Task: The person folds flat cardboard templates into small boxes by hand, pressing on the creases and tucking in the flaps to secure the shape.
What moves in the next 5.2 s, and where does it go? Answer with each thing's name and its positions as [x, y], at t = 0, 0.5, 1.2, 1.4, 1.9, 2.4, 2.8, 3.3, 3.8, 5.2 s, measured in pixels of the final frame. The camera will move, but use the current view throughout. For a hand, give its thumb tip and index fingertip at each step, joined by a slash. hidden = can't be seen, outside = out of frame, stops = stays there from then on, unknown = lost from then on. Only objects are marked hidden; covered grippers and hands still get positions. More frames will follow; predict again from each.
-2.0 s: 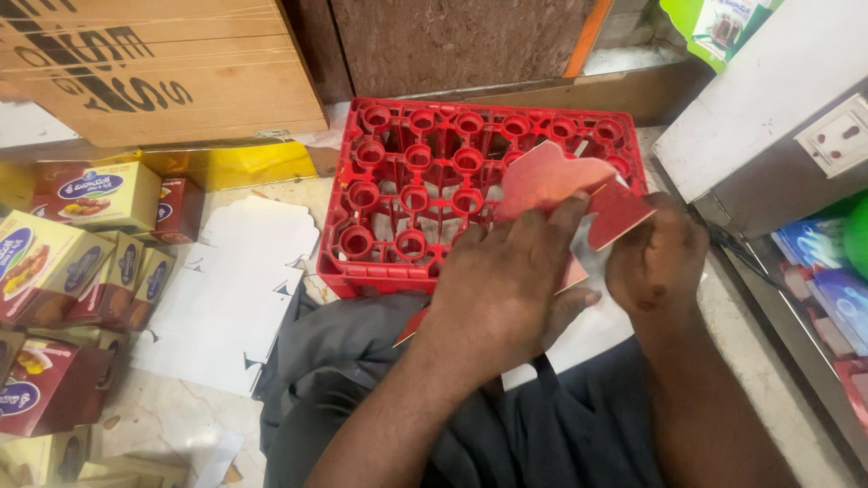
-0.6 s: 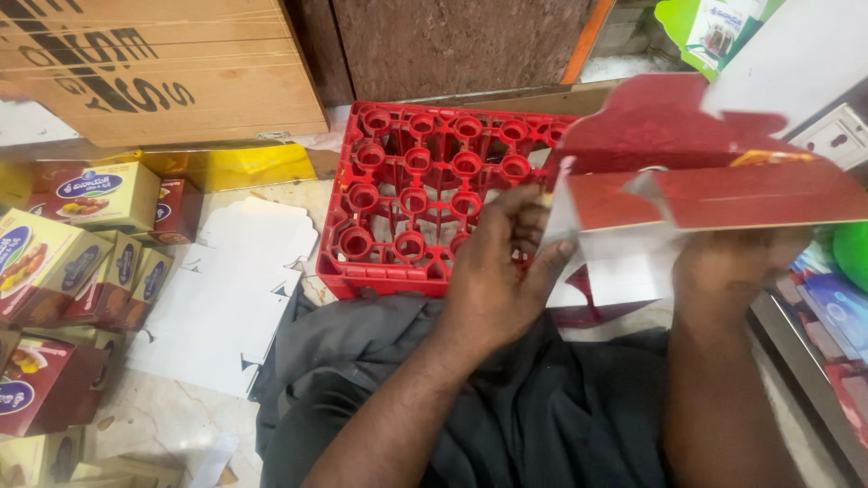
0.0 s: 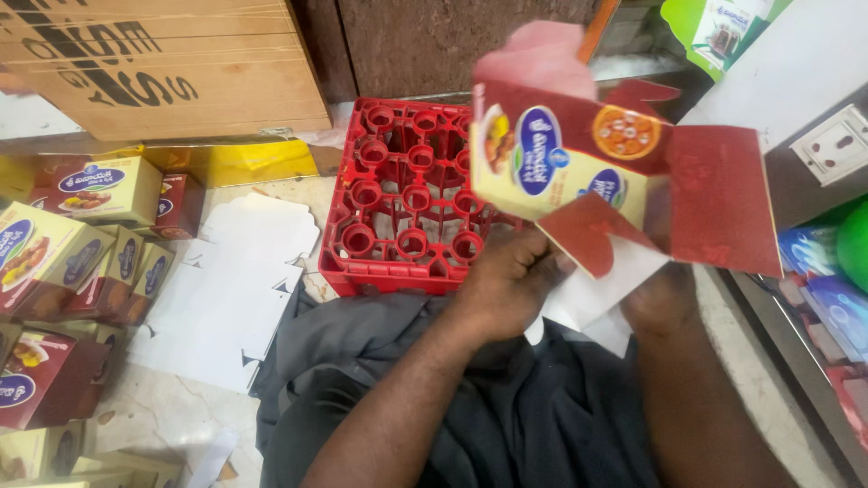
maroon and yellow cardboard sweet box: [610, 183] [519, 153] [546, 186] [532, 207] [498, 174] [479, 166] [504, 158] [525, 211] [537, 224] [527, 312]
left hand: [569, 258]/[578, 250] [534, 230]/[529, 225] [435, 173]/[374, 137] [407, 175]/[363, 147] [444, 189]/[438, 166] [522, 223]/[530, 171] [543, 251]/[559, 198] [527, 270]/[530, 239] [558, 275]/[557, 243] [520, 236]/[524, 233]
right hand: [634, 221]/[627, 193] [605, 255]/[565, 238] [624, 223]/[603, 189] [565, 253]/[565, 239] [575, 226]/[568, 212] [591, 217]/[583, 216] [585, 226]/[586, 220] [594, 248]/[599, 223] [587, 222]/[597, 206] [571, 249]/[568, 230]

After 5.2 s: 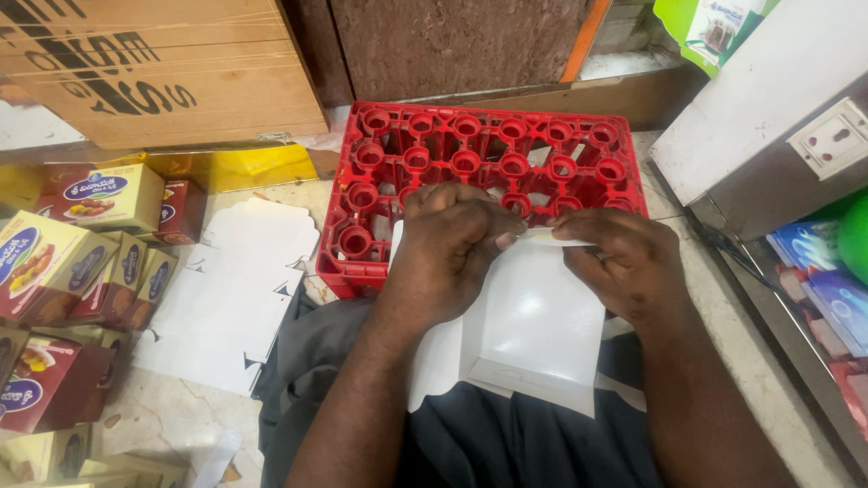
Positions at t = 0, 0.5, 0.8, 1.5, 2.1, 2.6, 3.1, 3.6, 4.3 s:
maroon and yellow cardboard sweet box: [522, 312] [512, 312] [497, 265] [480, 187] [492, 187] [596, 137] [599, 119] [577, 126] [580, 124]
left hand: [512, 236]/[515, 234] [520, 253]/[528, 247] [539, 245]/[545, 210] [523, 218]/[528, 209] [551, 260]/[546, 255] [573, 274]/[552, 227] [527, 230]/[527, 218] [523, 237]/[526, 205] [530, 241]/[537, 197]
right hand: [567, 248]/[562, 229] [547, 255]/[555, 242] [560, 241]/[563, 222] [564, 250]/[575, 222] [602, 295]/[618, 212] [641, 206]/[647, 175] [645, 173]/[643, 154] [574, 193]/[607, 145] [584, 200]/[634, 151]

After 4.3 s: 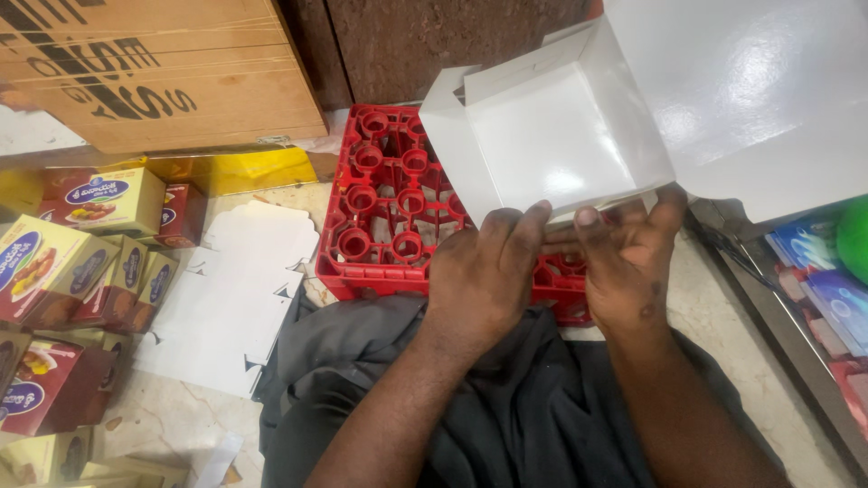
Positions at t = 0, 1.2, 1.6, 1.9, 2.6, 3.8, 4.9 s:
maroon and yellow cardboard sweet box: [583, 129] [499, 162] [577, 176] [556, 189] [501, 164] [479, 152] [529, 152]
left hand: [533, 245]/[540, 201] [550, 277]/[552, 206] [458, 180]/[424, 156] [513, 237]/[456, 175] [498, 218]/[442, 181] [504, 217]/[456, 196] [517, 232]/[517, 193]
right hand: [586, 204]/[636, 156] [562, 208]/[577, 181] [662, 178]/[611, 150] [645, 184]/[597, 165] [530, 238]/[544, 230] [532, 224]/[561, 179] [546, 230]/[601, 162]

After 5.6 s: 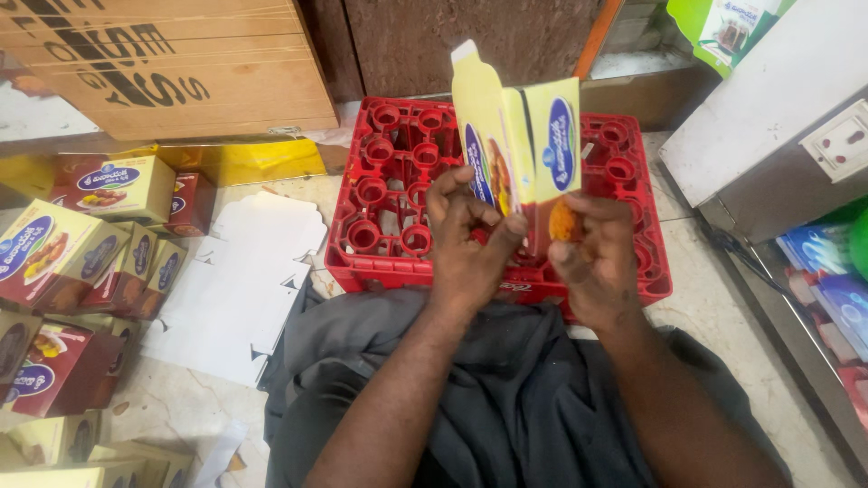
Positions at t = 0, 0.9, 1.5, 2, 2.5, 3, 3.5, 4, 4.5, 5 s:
maroon and yellow cardboard sweet box: [526, 156] [517, 196] [555, 199] [561, 202] [555, 212] [549, 182] [513, 185] [505, 184] stops
left hand: [523, 214]/[493, 214] [513, 209]/[453, 149] [536, 230]/[540, 171] [563, 232]/[553, 180] [515, 234]/[553, 219] [511, 220]/[493, 192] [491, 214]/[474, 201] [479, 211]/[468, 201] [474, 213]/[469, 202] [472, 211]/[469, 190]
right hand: [551, 246]/[572, 204] [514, 261]/[568, 192] [583, 222]/[598, 171] [617, 232]/[604, 171] [574, 224]/[590, 170] [576, 207]/[630, 149] [576, 204]/[577, 181] [549, 227]/[548, 201] [554, 219]/[562, 186] [552, 215]/[555, 193]

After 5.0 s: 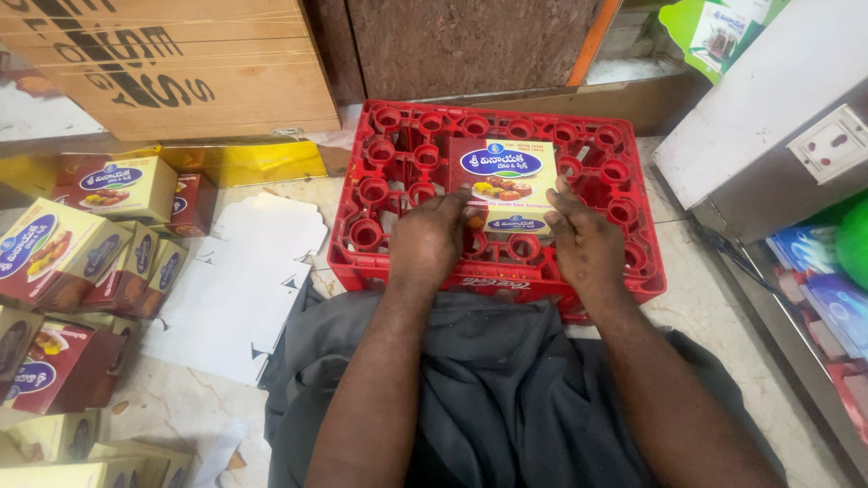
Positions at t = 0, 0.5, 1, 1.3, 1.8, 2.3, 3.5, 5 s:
maroon and yellow cardboard sweet box: [503, 183] [505, 181] [504, 183] [505, 184] [481, 140] [173, 244] [114, 413] [114, 413]
flat white cardboard box template: [235, 289] [235, 289] [235, 289] [235, 289] [235, 289] [235, 289] [200, 283] [221, 263]
left hand: [470, 211]/[466, 190] [481, 215]/[464, 189] [474, 213]/[463, 193] [486, 224]/[460, 179] [452, 194]/[429, 173] [165, 299]/[133, 298] [237, 346]/[225, 340] [204, 319]/[198, 331]
right hand: [548, 215]/[551, 194] [549, 215]/[554, 194] [545, 217]/[550, 202] [545, 220]/[553, 199] [525, 230]/[539, 190] [504, 245]/[508, 231] [491, 238]/[498, 236] [505, 243]/[511, 237]

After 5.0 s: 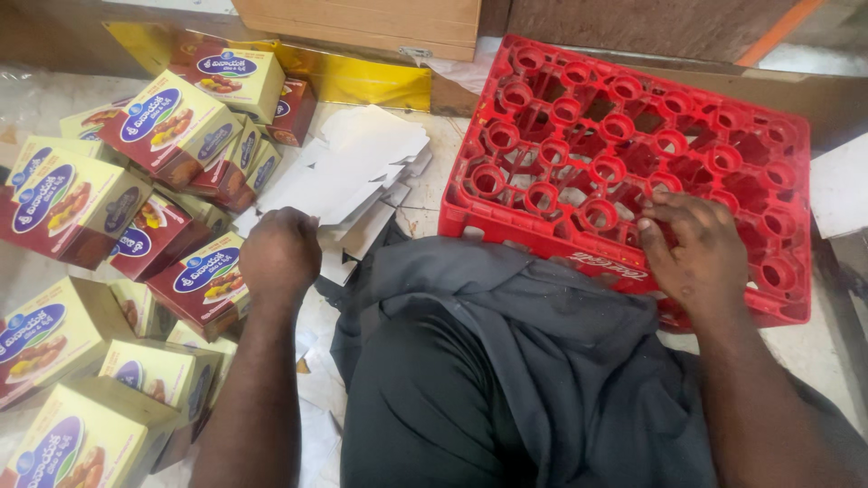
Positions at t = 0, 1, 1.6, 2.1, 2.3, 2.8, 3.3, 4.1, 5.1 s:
flat white cardboard box template: [339, 169] [678, 180] [648, 172] [618, 176] [633, 174] [717, 198] [718, 197] [721, 216] [718, 204]
left hand: [312, 220]/[305, 231] [552, 242]/[562, 227] [577, 200]/[583, 179] [629, 277]/[606, 249] [605, 238]/[595, 223] [617, 272]/[590, 234] [582, 252]/[590, 237] [597, 214]/[588, 209] [575, 221]/[578, 211]
right hand: [643, 224]/[652, 219] [794, 245]/[830, 218] [645, 255]/[664, 211] [654, 264]/[667, 230] [664, 268]/[669, 225] [665, 269]/[666, 229] [645, 277]/[641, 245] [642, 238]/[645, 227] [591, 285]/[610, 221]

